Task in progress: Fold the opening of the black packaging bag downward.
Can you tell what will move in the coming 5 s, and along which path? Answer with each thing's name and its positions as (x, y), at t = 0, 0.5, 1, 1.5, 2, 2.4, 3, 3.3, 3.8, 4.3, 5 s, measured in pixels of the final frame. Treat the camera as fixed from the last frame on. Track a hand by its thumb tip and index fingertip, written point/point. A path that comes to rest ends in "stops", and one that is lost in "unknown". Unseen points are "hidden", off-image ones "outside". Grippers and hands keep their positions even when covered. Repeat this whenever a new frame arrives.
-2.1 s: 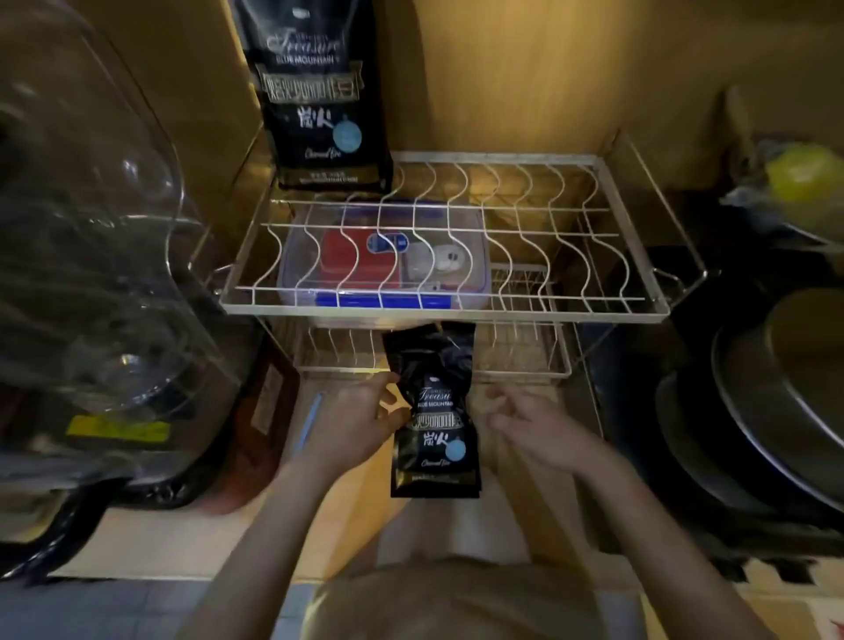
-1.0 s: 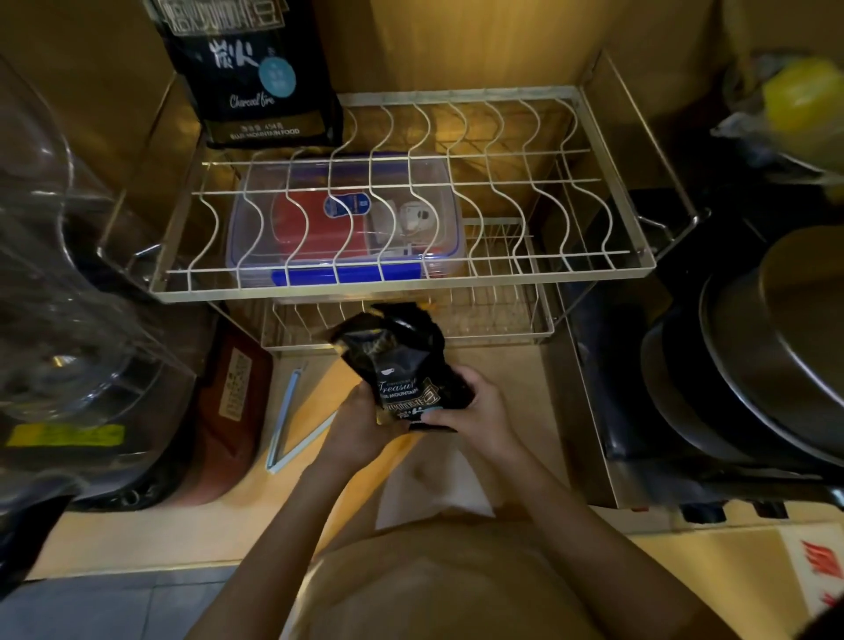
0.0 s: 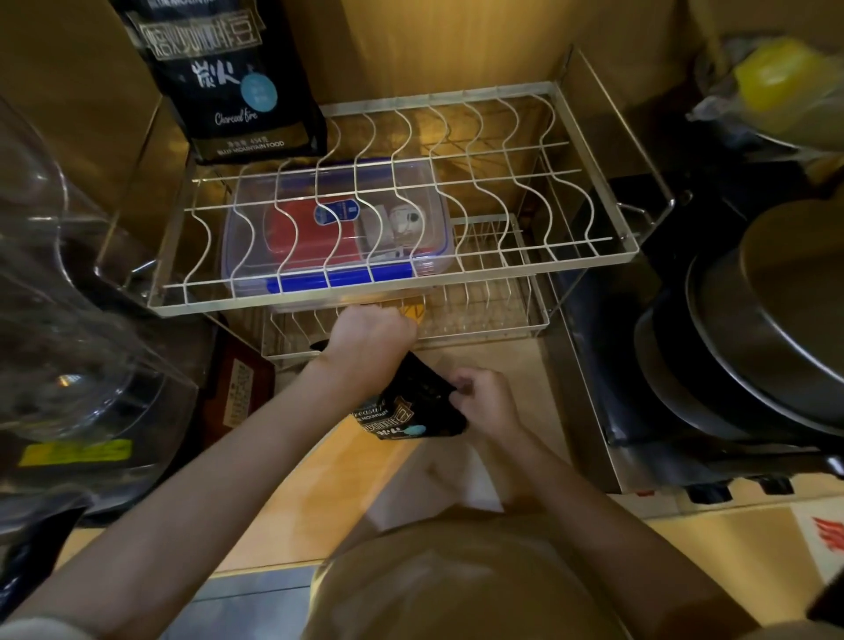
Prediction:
black coffee bag: (409, 400) (410, 400) (419, 402) (410, 411) (408, 407) (403, 404) (403, 400) (402, 395) (424, 401) (432, 421) (446, 411)
left hand: (385, 341)/(393, 335) (402, 339)/(402, 342) (411, 346)/(409, 349) (430, 379)/(428, 366) (427, 369)/(426, 354) (441, 365)/(446, 361) (456, 368)/(464, 345) (376, 462)/(369, 358) (426, 445)/(404, 388) (431, 440)/(409, 395) (433, 450)/(420, 391)
right hand: (456, 398)/(442, 390) (450, 384)/(444, 384) (464, 403)/(457, 392) (460, 422)/(456, 416) (456, 421)/(453, 402) (449, 415)/(454, 414) (410, 404)/(414, 343) (405, 377)/(404, 356) (437, 385)/(430, 371) (390, 391)/(402, 367) (429, 362)/(430, 361)

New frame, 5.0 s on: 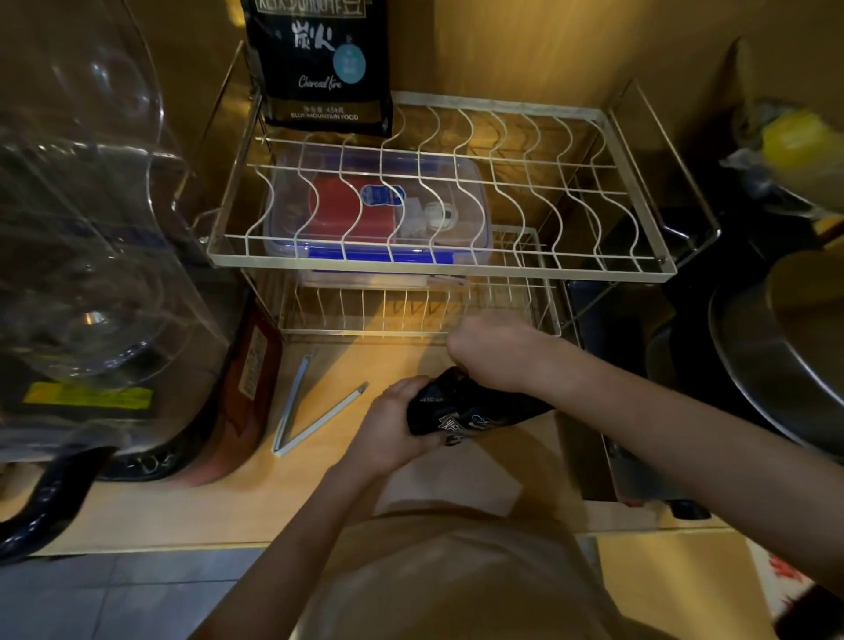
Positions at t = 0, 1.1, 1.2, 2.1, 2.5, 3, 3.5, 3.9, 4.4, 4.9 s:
black coffee bag: (470, 402) (454, 401) (455, 403) (462, 389) (458, 393) (455, 395) (460, 387) (453, 398) (453, 398) (453, 380)
left hand: (450, 439)/(438, 381) (408, 396)/(408, 400) (399, 414)/(400, 416) (435, 421)/(428, 406) (433, 411)/(422, 413) (434, 409)/(430, 391) (434, 396)/(432, 382) (426, 404)/(420, 398) (457, 409)/(438, 382) (443, 382)/(447, 373)
right hand: (465, 352)/(463, 351) (452, 352)/(459, 359) (451, 350)/(457, 358) (457, 361)/(451, 353) (438, 366)/(441, 361) (431, 364)/(434, 366) (443, 357)/(426, 334) (427, 353)/(426, 347) (418, 352)/(416, 347) (493, 381)/(483, 315)

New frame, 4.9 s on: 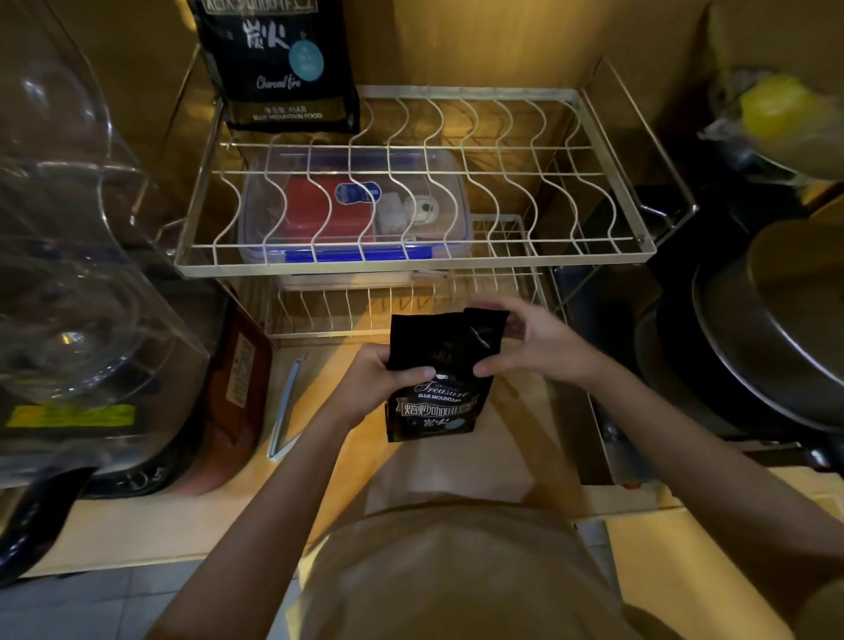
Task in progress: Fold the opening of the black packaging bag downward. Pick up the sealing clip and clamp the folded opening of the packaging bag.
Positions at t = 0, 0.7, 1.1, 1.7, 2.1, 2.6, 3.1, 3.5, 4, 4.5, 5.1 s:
black coffee bag: (439, 375) (433, 362) (426, 372) (427, 381) (428, 390) (425, 393) (427, 398) (427, 395) (428, 399) stops
light blue sealing clip: (285, 410) (285, 410) (285, 410) (285, 410) (285, 410) (285, 410) (285, 410) (303, 408) (319, 369) (304, 382) (390, 364)
left hand: (430, 377)/(434, 368) (413, 325)/(420, 335) (391, 324)/(414, 340) (403, 368)/(399, 330) (403, 357)/(406, 341) (397, 359)/(404, 351) (373, 366)/(375, 345) (292, 460)/(281, 430) (314, 412)/(314, 409) (300, 419)/(304, 420) (345, 389)/(358, 370)
right hand: (479, 373)/(465, 308) (464, 359)/(462, 349) (461, 355)/(457, 332) (464, 360)/(460, 331) (462, 364)/(460, 337) (461, 361)/(458, 347) (459, 355)/(455, 342) (458, 352)/(455, 342) (461, 357)/(456, 345) stops

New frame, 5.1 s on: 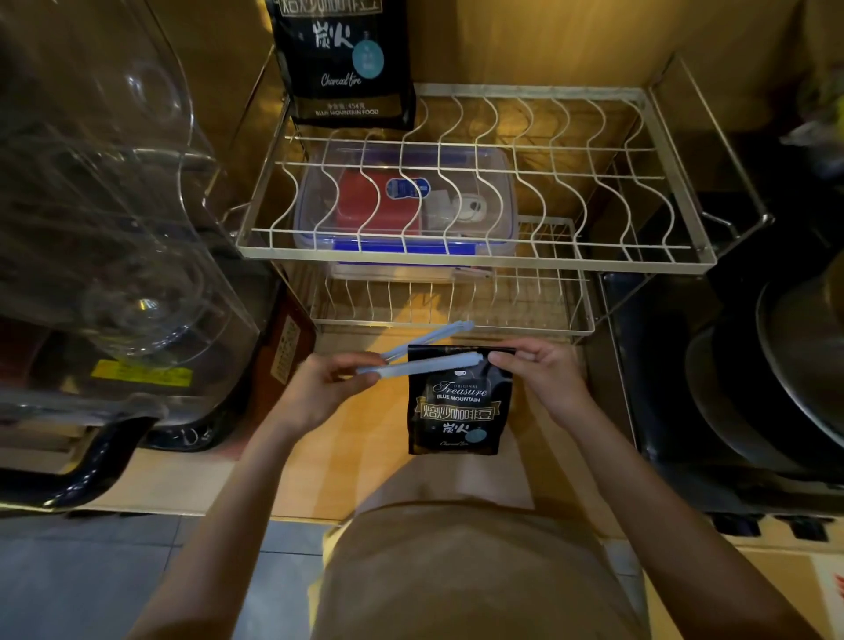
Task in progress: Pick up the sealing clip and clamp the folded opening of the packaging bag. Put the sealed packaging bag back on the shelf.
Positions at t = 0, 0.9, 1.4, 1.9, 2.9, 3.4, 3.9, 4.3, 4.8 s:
black coffee bag: (458, 400) (460, 407) (459, 408) (460, 407) (464, 420) (462, 423) (459, 422) (457, 413) (474, 384)
light blue sealing clip: (422, 355) (467, 370) (471, 367) (470, 363) (507, 371) (505, 373) (474, 382) (467, 366) (493, 334)
left hand: (379, 376)/(392, 359) (423, 375)/(441, 351) (425, 375)/(434, 349) (424, 370)/(431, 352) (492, 381)/(503, 372) (490, 385)/(503, 370) (437, 413)/(409, 330) (440, 466)/(428, 397) (432, 437)/(440, 372)
right hand: (494, 360)/(491, 348) (492, 367)/(491, 354) (492, 363)/(493, 351) (503, 377)/(502, 332) (514, 381)/(520, 378) (516, 380)/(520, 379) (508, 387)/(501, 375) (477, 465)/(484, 389) (502, 437)/(503, 368)

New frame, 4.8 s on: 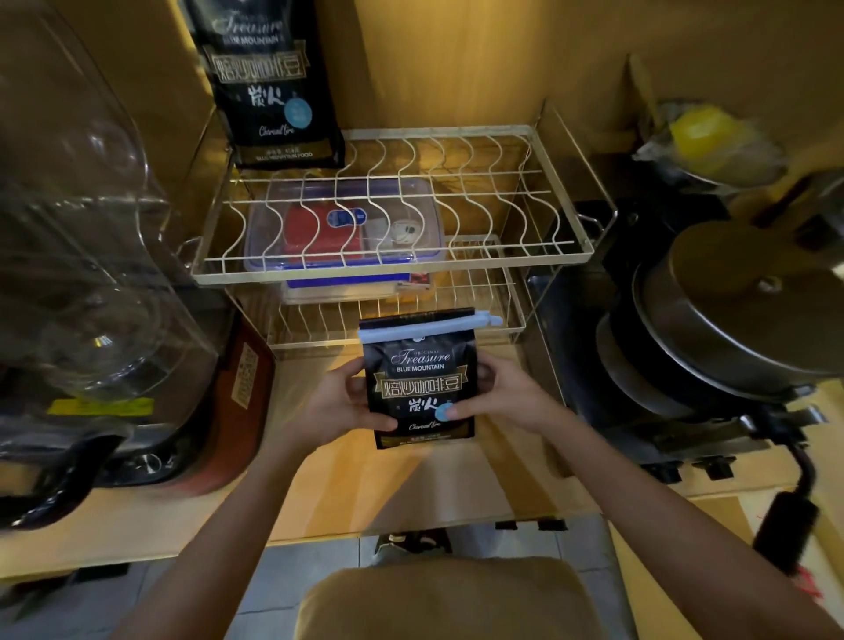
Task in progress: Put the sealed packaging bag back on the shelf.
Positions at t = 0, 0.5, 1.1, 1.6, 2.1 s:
black coffee bag: (421, 379) (432, 169) (424, 11) (398, 67) (397, 62)
light blue sealing clip: (427, 327) (457, 61) outside outside outside
left hand: (389, 431)/(390, 372) (378, 240)/(371, 148) (382, 52)/(346, 3) (380, 111)/(336, 51) (379, 129)/(344, 46)
right hand: (450, 420)/(446, 362) (468, 233)/(473, 168) (445, 58)/(461, 16) (420, 95)/(419, 69) (415, 91)/(415, 62)

